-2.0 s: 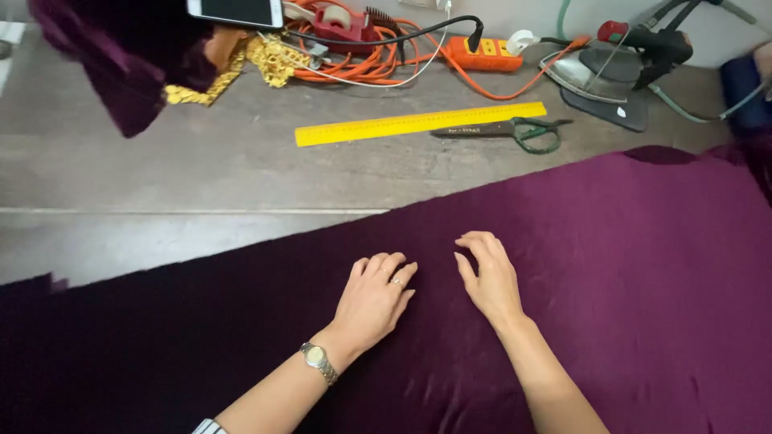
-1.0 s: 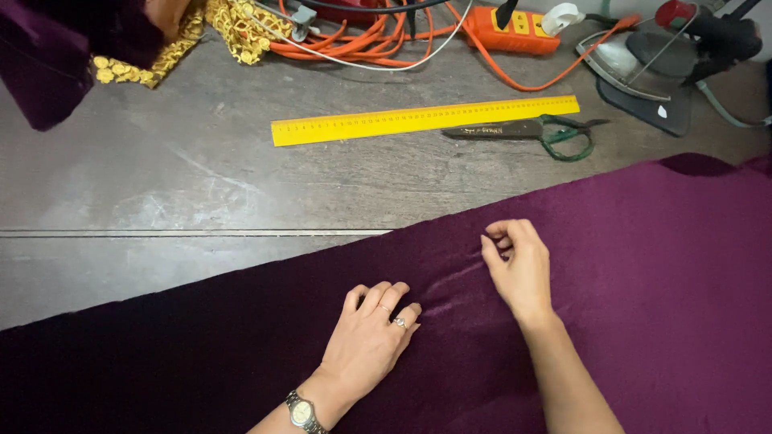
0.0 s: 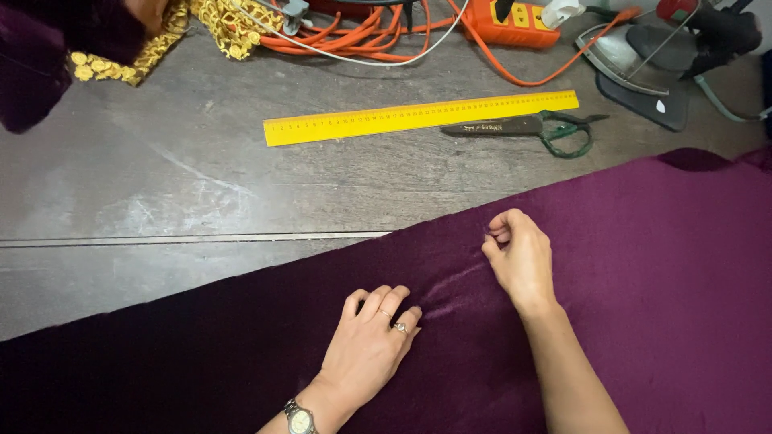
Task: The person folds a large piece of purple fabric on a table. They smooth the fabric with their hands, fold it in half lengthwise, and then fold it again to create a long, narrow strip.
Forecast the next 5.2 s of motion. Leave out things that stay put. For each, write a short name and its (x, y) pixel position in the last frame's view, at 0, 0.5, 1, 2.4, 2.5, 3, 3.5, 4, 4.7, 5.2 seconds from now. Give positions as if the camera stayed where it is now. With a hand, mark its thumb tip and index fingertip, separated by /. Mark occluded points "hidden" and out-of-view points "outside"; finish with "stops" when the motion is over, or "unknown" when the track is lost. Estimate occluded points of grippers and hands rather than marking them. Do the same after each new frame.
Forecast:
large purple velvet fabric: (452, 344) (451, 345) (450, 341) (485, 368) (504, 374) (463, 385) (503, 397) (470, 362) (473, 397) (463, 429)
left hand: (419, 327)/(418, 310) (419, 325)/(420, 308) (421, 324)/(420, 308) (480, 370)/(485, 346) (491, 389)/(494, 362) outside/(507, 427) (486, 405)/(490, 372) (444, 310)/(419, 252) (427, 406)/(436, 387) outside
right hand: (491, 240)/(491, 232) (492, 237)/(498, 234) (496, 243)/(495, 245) (503, 244)/(493, 227) (502, 247)/(491, 230) (507, 346)/(495, 326) (550, 339)/(541, 327) (517, 241)/(525, 211) (571, 401)/(571, 390) outside

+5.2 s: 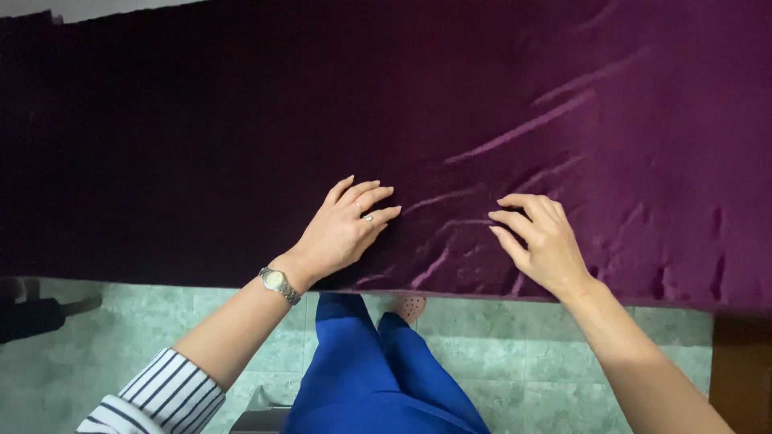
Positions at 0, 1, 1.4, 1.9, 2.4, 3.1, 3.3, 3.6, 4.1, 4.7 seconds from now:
large purple velvet fabric: (404, 145) (389, 179) (388, 174) (383, 159) (401, 132) (375, 158) (367, 165) (362, 173) (373, 175) (462, 153)
left hand: (383, 225)/(395, 211) (364, 303)/(365, 289) (363, 299)/(361, 292) (365, 302)/(364, 294) (415, 210)/(412, 158) (318, 225)/(319, 204) (323, 292)/(317, 278) (336, 299)/(340, 288) (377, 295)/(371, 292) (431, 276)/(431, 223)
right hand: (496, 229)/(493, 217) (491, 305)/(488, 292) (500, 299)/(489, 288) (499, 307)/(490, 295) (447, 191)/(454, 152) (499, 245)/(503, 219) (422, 297)/(419, 277) (424, 298)/(417, 291) (439, 291)/(432, 290) (473, 246)/(481, 208)

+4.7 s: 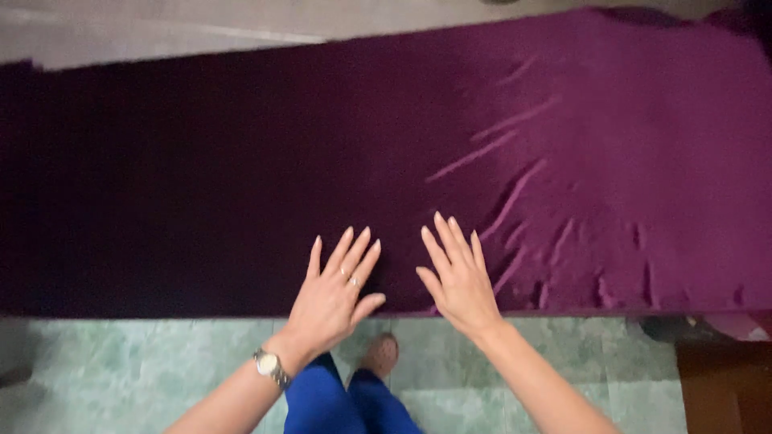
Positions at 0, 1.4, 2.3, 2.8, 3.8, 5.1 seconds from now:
large purple velvet fabric: (404, 181) (536, 125) (547, 133) (542, 124) (562, 118) (507, 145)
left hand: (383, 296)/(381, 244) (519, 164)/(529, 139) unknown
right hand: (421, 266)/(425, 229) (561, 110)/(560, 107) (636, 27)/(636, 22) (643, 16)/(638, 13) (644, 26)/(648, 21) (663, 30)/(658, 31)

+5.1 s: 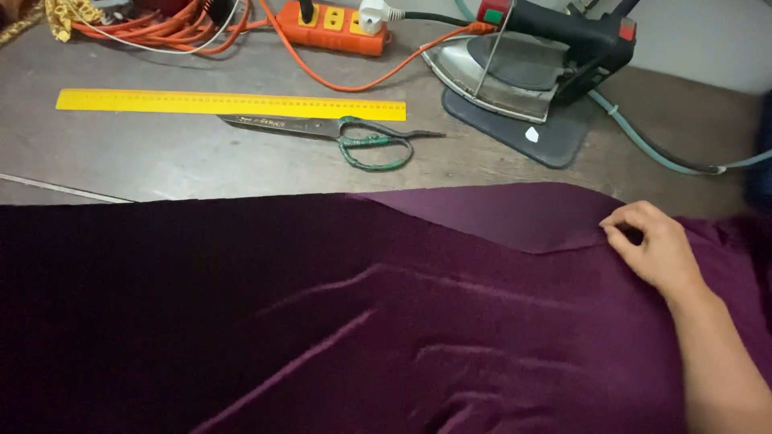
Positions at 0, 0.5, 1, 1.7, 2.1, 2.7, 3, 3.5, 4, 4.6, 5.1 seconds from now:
large purple velvet fabric: (386, 325) (449, 323) (451, 323) (472, 315) (461, 307) (468, 304) (468, 306) (476, 307) (480, 307) (517, 317) (519, 320)
right hand: (608, 232)/(603, 229) (622, 236)/(600, 229) (608, 259)/(598, 239) (619, 195)/(614, 198) (609, 217)/(614, 210) (618, 214)/(619, 217) (618, 214)/(619, 217) (625, 210)/(624, 214) (627, 207)/(627, 204) (714, 203)/(701, 197) (706, 230)/(705, 217)

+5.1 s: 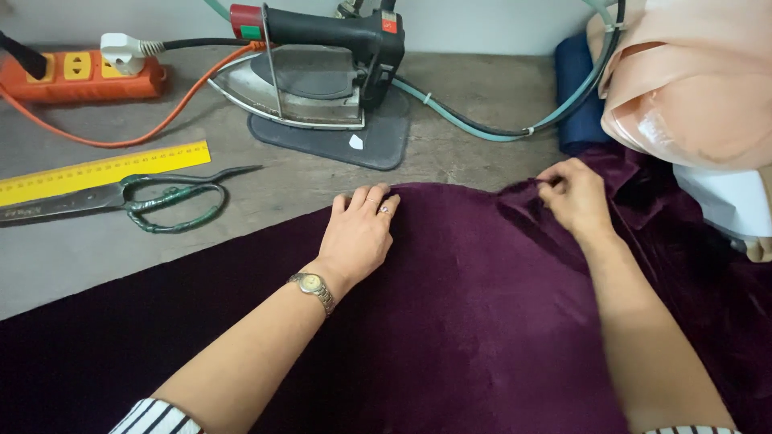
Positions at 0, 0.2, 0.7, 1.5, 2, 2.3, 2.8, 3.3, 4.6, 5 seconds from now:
large purple velvet fabric: (410, 332) (409, 333) (410, 331) (373, 349) outside outside outside outside outside outside
left hand: (383, 231)/(395, 199) (385, 226)/(393, 195) (383, 201)/(379, 195) (345, 331)/(346, 278) (131, 418)/(104, 362) outside outside outside outside outside
right hand: (542, 189)/(538, 178) (551, 180)/(546, 171) (542, 189)/(530, 179) (430, 254)/(429, 216) (429, 337)/(429, 293) outside/(446, 411) outside outside outside outside

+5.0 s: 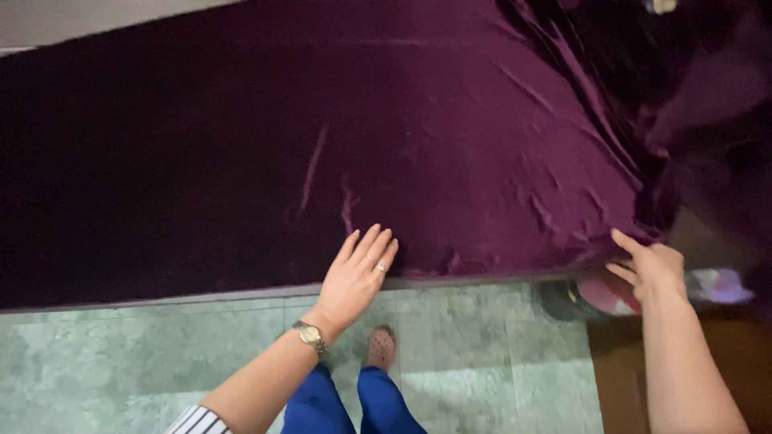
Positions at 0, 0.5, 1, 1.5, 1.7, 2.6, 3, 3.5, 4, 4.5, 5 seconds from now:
large purple velvet fabric: (362, 151) (321, 155) (326, 148) (302, 153) (257, 155) (198, 175) (197, 186) (173, 186) (182, 190) (220, 189) (219, 191)
left hand: (381, 265)/(397, 242) (399, 280)/(414, 248) (359, 262)/(361, 228) (318, 289)/(325, 273) (296, 288)/(301, 269) (163, 301)/(162, 287) (237, 299)/(234, 279) (117, 296)/(123, 285) (151, 285)/(168, 271) (161, 292)/(171, 278) (159, 296)/(170, 284)
right hand: (610, 232)/(624, 238) (627, 240)/(635, 228) (659, 221)/(677, 234) (431, 274)/(423, 259) (387, 285)/(374, 268) (359, 271)/(341, 257) (312, 274)/(295, 264) (354, 266)/(339, 261) (348, 266)/(333, 261) (376, 267)/(363, 263) (372, 274)/(358, 268)

